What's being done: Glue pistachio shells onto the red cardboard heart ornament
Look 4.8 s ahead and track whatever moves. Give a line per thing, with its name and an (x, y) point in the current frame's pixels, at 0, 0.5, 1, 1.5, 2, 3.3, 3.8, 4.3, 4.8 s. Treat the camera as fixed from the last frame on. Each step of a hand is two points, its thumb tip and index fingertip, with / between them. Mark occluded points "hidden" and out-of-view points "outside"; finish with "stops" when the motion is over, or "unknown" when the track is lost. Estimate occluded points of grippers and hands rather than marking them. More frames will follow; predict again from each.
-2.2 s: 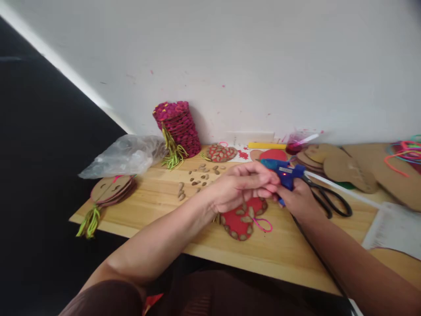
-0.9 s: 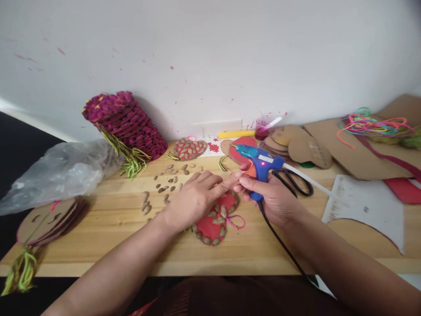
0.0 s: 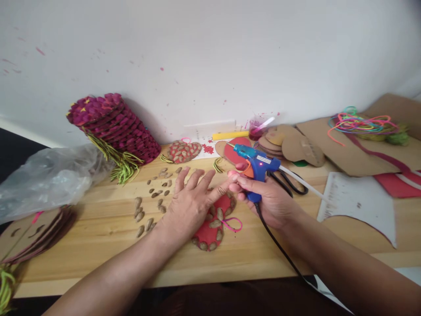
blue hot glue gun: (257, 162) (258, 162) (261, 161) (258, 161) (257, 162) (261, 159) (258, 168) (251, 174) (252, 170)
left hand: (207, 192)/(227, 181) (204, 193)/(228, 183) (207, 193)/(236, 181) (204, 194)/(230, 181) (204, 193)/(232, 181) (217, 199)/(238, 180) (223, 201)/(233, 184) (224, 199)/(233, 187) (222, 199)/(233, 188)
right hand: (236, 176)/(237, 173) (236, 176)/(238, 174) (238, 176)/(240, 175) (237, 178)/(237, 169) (237, 177)/(237, 172) (242, 180)/(238, 175) (235, 181)/(236, 179) (232, 183)/(234, 184) (231, 183)/(232, 189)

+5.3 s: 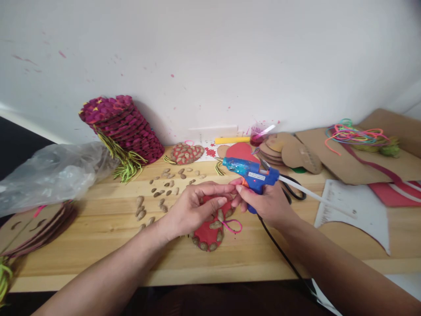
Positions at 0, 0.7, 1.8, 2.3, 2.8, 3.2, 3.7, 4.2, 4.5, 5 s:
blue hot glue gun: (253, 175) (252, 176) (258, 171) (259, 169) (257, 172) (252, 175) (256, 170) (251, 169) (255, 166) (251, 165)
left hand: (228, 200)/(238, 190) (226, 199)/(235, 192) (233, 216)/(246, 186) (231, 212)/(237, 178) (229, 207)/(240, 180) (229, 207)/(242, 185) (224, 200)/(220, 203) (205, 179)/(205, 181) (196, 169)/(197, 173) (187, 162)/(192, 160)
right hand: (235, 187)/(233, 185) (232, 188)/(233, 189) (238, 183)/(237, 187) (238, 180)/(239, 186) (235, 182)/(236, 185) (235, 187)/(238, 190) (238, 181)/(237, 186) (235, 184)/(242, 193) (239, 175)/(244, 177) (238, 171)/(241, 172)

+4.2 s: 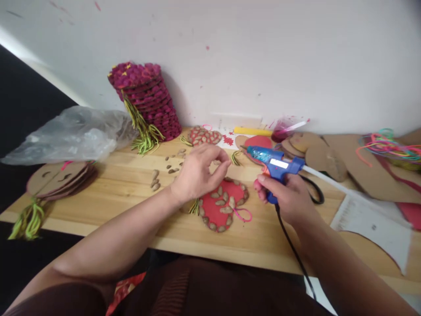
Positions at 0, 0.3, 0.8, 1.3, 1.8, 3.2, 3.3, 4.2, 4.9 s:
blue hot glue gun: (275, 163) (280, 160) (275, 159) (270, 160) (265, 161) (270, 158) (269, 158) (265, 161) (265, 161)
pale pistachio shell: hidden hidden hidden hidden hidden hidden hidden (198, 173) (198, 157)
left hand: (225, 164)/(224, 166) (217, 154)/(217, 157) (208, 144)/(213, 143) (209, 130)/(206, 148) (194, 208)/(219, 170) (195, 181)/(197, 182) (194, 183)/(198, 182) (200, 172)/(199, 177) (198, 155)/(191, 166)
right hand: (254, 176)/(259, 186) (261, 167)/(265, 171) (260, 163)/(260, 165) (255, 164)/(256, 165) (250, 165)/(252, 168) (256, 164)/(258, 166) (254, 165)/(257, 166) (249, 168)/(253, 171) (250, 169)/(254, 172)

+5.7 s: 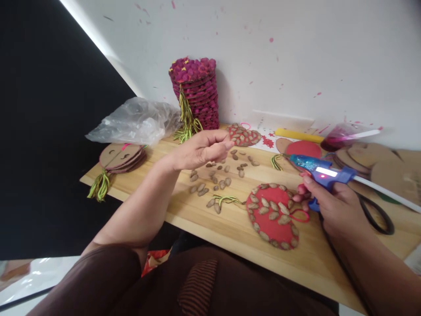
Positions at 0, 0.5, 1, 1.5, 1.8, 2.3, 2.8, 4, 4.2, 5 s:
blue hot glue gun: (321, 171) (325, 170) (323, 172) (322, 173) (319, 174) (311, 175) (309, 177) (314, 175) (312, 174) (317, 174)
right hand: (299, 176)/(302, 181) (302, 176)/(304, 180) (301, 176)/(304, 180) (299, 178)/(303, 182) (297, 180)/(300, 184) (292, 184)/(295, 188) (291, 185)/(293, 187) (294, 182)/(295, 187) stops

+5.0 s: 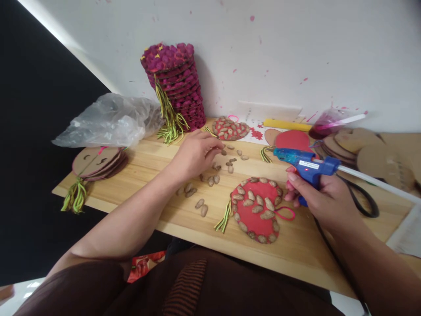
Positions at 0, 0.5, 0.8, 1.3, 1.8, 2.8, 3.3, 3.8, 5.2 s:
left hand: (223, 150)/(220, 155) (221, 158)/(220, 157) (222, 170)/(223, 171) (223, 170)/(225, 171) (218, 135)/(208, 145) (222, 167)/(221, 168) stops

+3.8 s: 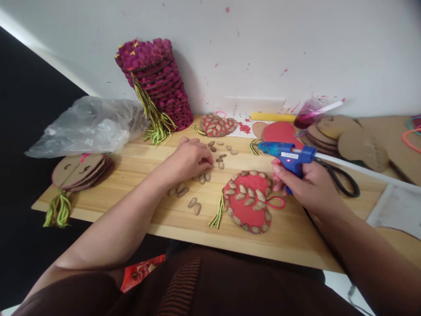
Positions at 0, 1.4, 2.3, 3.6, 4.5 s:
blue hot glue gun: (288, 155) (289, 157) (290, 179) (281, 182) (281, 181)
left hand: (210, 163)/(210, 166) (210, 163)/(210, 166) (226, 157)/(223, 158) (227, 160)/(225, 160) (227, 160)/(224, 161)
right hand: (271, 165)/(274, 169) (270, 167)/(274, 174) (269, 195)/(271, 196) (265, 192)/(260, 189) (267, 190)/(261, 186)

